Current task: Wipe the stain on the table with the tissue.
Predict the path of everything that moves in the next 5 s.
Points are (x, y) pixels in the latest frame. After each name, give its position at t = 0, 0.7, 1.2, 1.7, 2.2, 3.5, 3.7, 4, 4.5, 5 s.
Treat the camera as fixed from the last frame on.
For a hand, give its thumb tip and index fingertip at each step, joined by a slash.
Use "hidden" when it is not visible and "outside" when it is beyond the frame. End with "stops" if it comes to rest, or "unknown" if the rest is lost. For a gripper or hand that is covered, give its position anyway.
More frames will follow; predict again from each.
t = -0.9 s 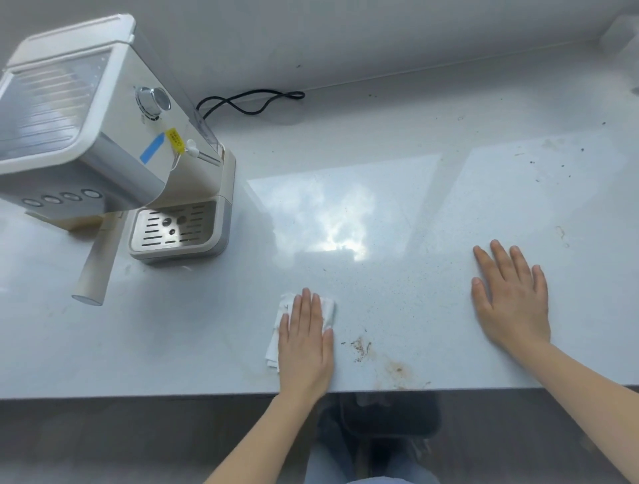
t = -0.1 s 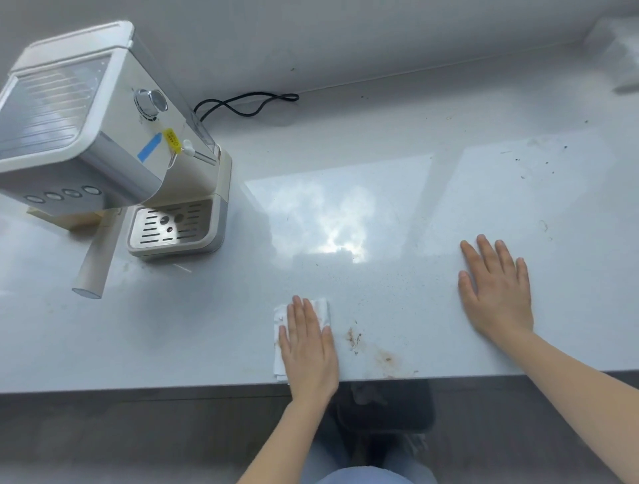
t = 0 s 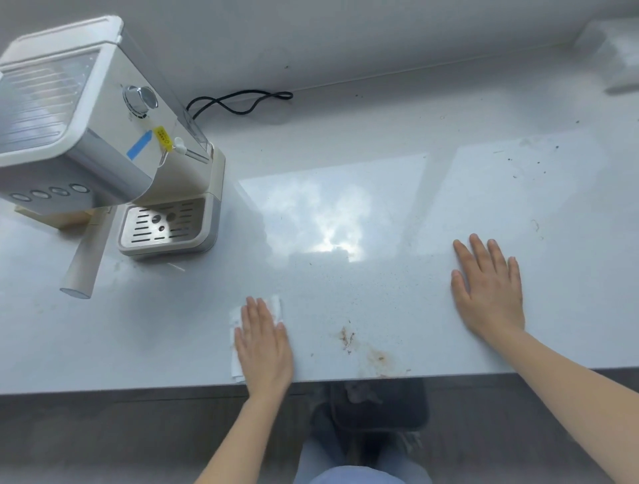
white paper tissue: (256, 337) (366, 338) (394, 343) (402, 346) (403, 355) (479, 399) (506, 386) (519, 356) (440, 333) (315, 312)
left hand: (275, 322)/(254, 297) (421, 348)/(375, 298) (429, 351)/(425, 309) (422, 382)/(417, 333) (388, 383)/(409, 344) (471, 386)/(469, 393) (500, 382)/(514, 383) (450, 339)/(465, 344) (270, 324)/(260, 296) (258, 311)/(259, 291)
right hand: (460, 272)/(462, 243) (459, 270)/(461, 242) (434, 314)/(414, 301) (412, 361)/(409, 325) (423, 383)/(410, 352) (481, 389)/(482, 380) (491, 392)/(501, 373) (508, 351)/(504, 349) (433, 329)/(437, 338) (308, 316)/(314, 317)

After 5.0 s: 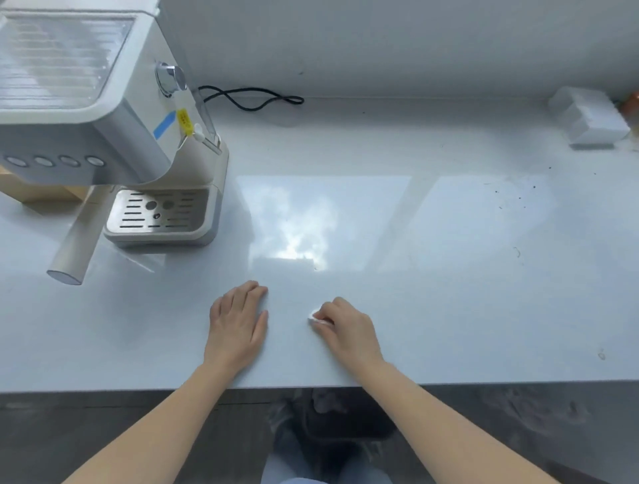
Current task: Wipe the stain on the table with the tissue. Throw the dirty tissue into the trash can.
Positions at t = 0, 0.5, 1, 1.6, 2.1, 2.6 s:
white paper tissue: (318, 317) (284, 269) (283, 353) (349, 432) (366, 434) (358, 405)
left hand: (261, 312)/(261, 292) (259, 305)/(256, 278) (266, 321)/(274, 303) (332, 439)/(338, 430) (364, 440)/(367, 442) (347, 418)/(335, 421)
right hand: (314, 321)/(319, 322) (278, 268)/(282, 272) (272, 354)/(279, 358) (339, 433)/(341, 441) (373, 432)/(372, 427) (375, 431)/(379, 427)

